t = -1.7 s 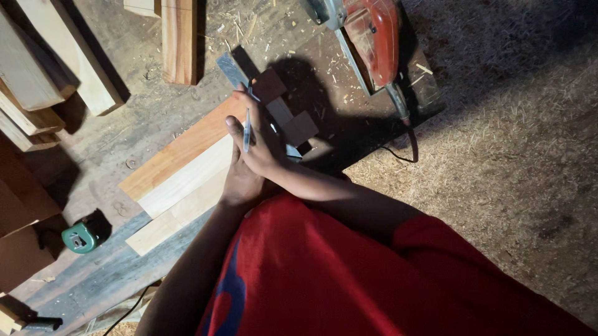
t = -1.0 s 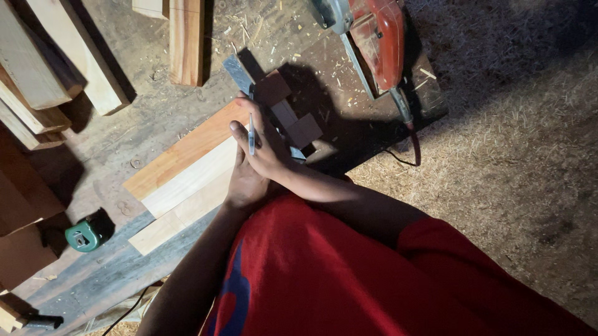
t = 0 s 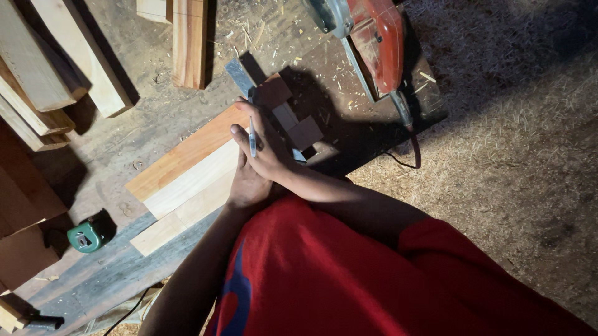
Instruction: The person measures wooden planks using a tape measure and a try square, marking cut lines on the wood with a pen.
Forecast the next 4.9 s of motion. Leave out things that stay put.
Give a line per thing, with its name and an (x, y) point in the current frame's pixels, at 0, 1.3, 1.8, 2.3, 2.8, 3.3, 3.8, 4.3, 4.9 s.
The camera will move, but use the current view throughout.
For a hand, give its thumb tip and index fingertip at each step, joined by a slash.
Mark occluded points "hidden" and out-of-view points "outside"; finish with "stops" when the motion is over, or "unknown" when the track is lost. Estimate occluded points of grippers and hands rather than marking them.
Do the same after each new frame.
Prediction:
pen: (252, 137) (287, 111) (305, 108) (294, 107) (306, 126) (319, 149) (294, 93) (322, 153) (338, 139)
metal try square: (249, 94) (256, 97) (267, 101) (266, 102) (265, 101) (265, 100) (265, 100) (266, 99) (304, 118)
left hand: (275, 170)/(277, 143) (292, 167)/(280, 131) (283, 139)/(276, 117) (293, 143)/(276, 119) (285, 139)/(276, 114) (288, 141)/(276, 118) (291, 143)/(276, 121) (279, 135)/(275, 116) (284, 191)/(280, 162)
right hand: (234, 129)/(240, 104) (269, 101)/(262, 84) (292, 108)/(288, 97) (281, 107)/(279, 95) (291, 124)/(287, 114) (305, 149)/(304, 141) (278, 100)/(275, 97) (314, 167)/(320, 173) (325, 157)/(323, 161)

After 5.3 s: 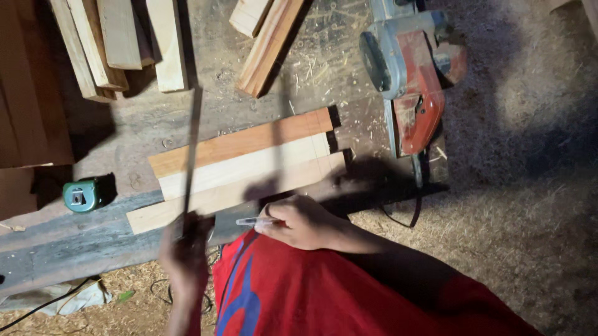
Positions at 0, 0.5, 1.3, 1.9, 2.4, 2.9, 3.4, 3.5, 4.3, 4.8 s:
pen: (254, 222) (275, 203) (264, 215) (251, 213) (163, 182) (143, 198) (129, 163) (128, 158) (138, 168) (151, 248)
metal try square: (191, 168) (173, 203) (188, 188) (183, 189) (184, 189) (190, 197) (193, 192) (193, 191) (190, 192) (182, 173)
left hand: (207, 223)/(196, 213) (199, 247)/(195, 242) (209, 223)/(211, 224) (204, 225)/(210, 221) (203, 223)/(210, 222) (205, 222)/(213, 223) (208, 221)/(217, 220) stops
right hand: (259, 229)/(266, 225) (280, 213)/(286, 208) (258, 226)/(265, 215) (247, 223)/(253, 214) (155, 196)/(168, 193) (141, 213)/(150, 205) (129, 179)/(138, 172) (128, 172)/(139, 166) (143, 185)/(152, 179) (148, 239)/(144, 239)

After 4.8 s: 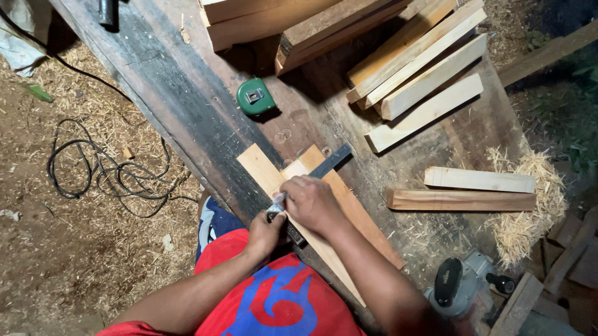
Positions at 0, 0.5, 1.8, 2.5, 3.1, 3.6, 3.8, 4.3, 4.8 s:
pen: (279, 199) (346, 187) (314, 172) (305, 170) (308, 167) (338, 142) (333, 148) (295, 172) (291, 171)
metal try square: (316, 173) (303, 180) (292, 185) (288, 188) (289, 187) (295, 182) (295, 182) (283, 189) (283, 187)
left hand: (284, 214)/(282, 218) (280, 209)/(281, 212) (275, 206)/(276, 212) stops
right hand: (288, 193)/(286, 190) (331, 184)/(329, 184) (301, 173)/(300, 174) (292, 173)/(294, 173) (297, 169)/(297, 170) (327, 144)/(329, 146) (322, 150)/(325, 151) (281, 176)/(285, 176) (291, 169)/(293, 167)

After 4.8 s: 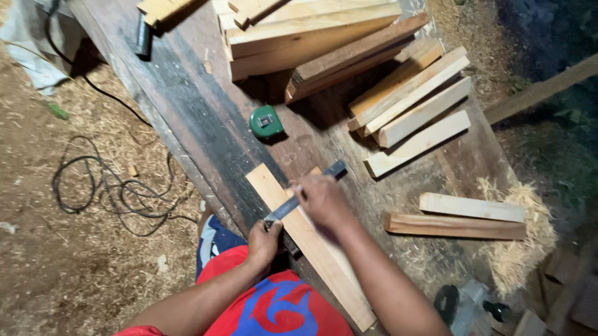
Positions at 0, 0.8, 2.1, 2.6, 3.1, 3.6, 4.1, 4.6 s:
pen: (297, 189) (403, 305) (389, 304) (402, 299) (520, 263) (529, 303) (370, 335) hidden
metal try square: (288, 205) (306, 140) (226, 119) stops
reddish-orange plank: (316, 173) (316, 173) (361, 264) (370, 255) (496, 267) (505, 263) stops
whitish plank: (335, 249) (335, 249) (332, 270) (354, 273) (484, 280) (513, 293) stops
yellowish streaked plank: (417, 94) (417, 94) (417, 94) (417, 94) (417, 94) (417, 94) (417, 94) (434, 124)
left hand: (279, 222)/(278, 228) (289, 147)/(281, 146) (299, 207)/(304, 175) (306, 206)/(309, 185) (433, 268)/(426, 250) (381, 245)/(380, 230) (416, 189)/(442, 162) (407, 166)/(402, 133)
right hand: (297, 187)/(299, 186) (402, 285)/(390, 286) (382, 312)/(388, 305) (398, 304)/(401, 298) (513, 266)/(513, 266) (522, 302)/(519, 302) (387, 293)/(380, 290) outside

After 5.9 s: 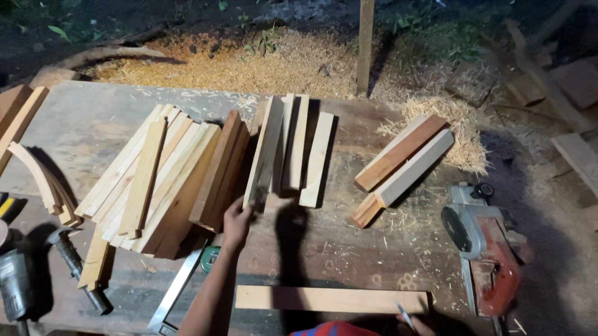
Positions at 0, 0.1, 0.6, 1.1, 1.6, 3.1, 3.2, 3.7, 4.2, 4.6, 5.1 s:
pen: (406, 317) (405, 308) (492, 210) (459, 252) (439, 258) (412, 261) (413, 262) (416, 268) (426, 275) (381, 295) (369, 285)
yellowish streaked plank: (264, 154) (266, 163) (369, 226) (359, 261) (353, 263) (327, 268) (330, 268) (331, 270) (338, 272) (340, 277) (347, 272)
left hand: (252, 204)/(255, 196) (246, 225)/(249, 216) (270, 281)/(283, 270) (279, 271)/(283, 261) (283, 267)/(283, 247) (254, 267)/(251, 261) (255, 267)/(253, 261) (257, 269)/(255, 260) (264, 270)/(262, 260) (304, 306)/(303, 277) (321, 271)/(315, 241)
right hand: (391, 291)/(391, 287) (392, 287)/(392, 281) (473, 210)/(466, 206) (444, 259)/(447, 254) (431, 264)/(430, 268) (404, 274)/(407, 271) (404, 276)/(409, 273) (406, 279)/(410, 276) (418, 289)/(422, 283) (376, 326)/(373, 287) (369, 319)/(364, 278)

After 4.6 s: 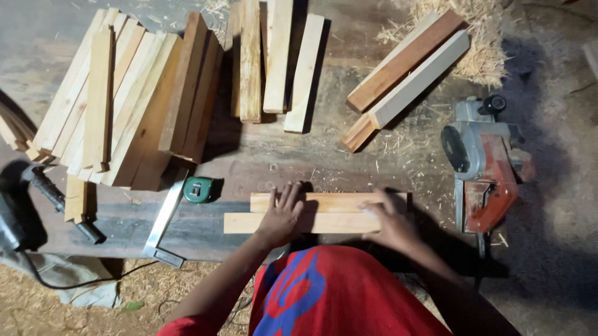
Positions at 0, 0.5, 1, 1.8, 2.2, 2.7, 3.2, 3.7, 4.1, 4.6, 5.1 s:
pen: (370, 211) (359, 204) (398, 208) (448, 145) (440, 153) (403, 159) (394, 152) (406, 168) (412, 166) (397, 156) (389, 149)
pale cream plank: (305, 73) (305, 73) (300, 70) (357, 179) (352, 172) (328, 172) (331, 166) (338, 174) (339, 173) (326, 161) (322, 145)
left hand: (296, 229)/(292, 203) (310, 195)/(301, 166) (298, 142)/(283, 128) (262, 238)/(290, 223) (266, 212)/(272, 178) (259, 160)/(249, 165) (261, 166)/(254, 163) (258, 175)/(260, 165) (257, 180)/(266, 172) (253, 174)/(256, 168) (247, 170)/(252, 159)
right hand: (366, 239)/(363, 205) (359, 234)/(354, 198) (385, 212)/(386, 209) (454, 131)/(422, 126) (423, 156)/(407, 166) (391, 167)/(398, 163) (387, 160)/(394, 163) (400, 175)/(400, 177) (405, 176)/(411, 170) (394, 166)/(397, 162) (386, 157)/(389, 155)

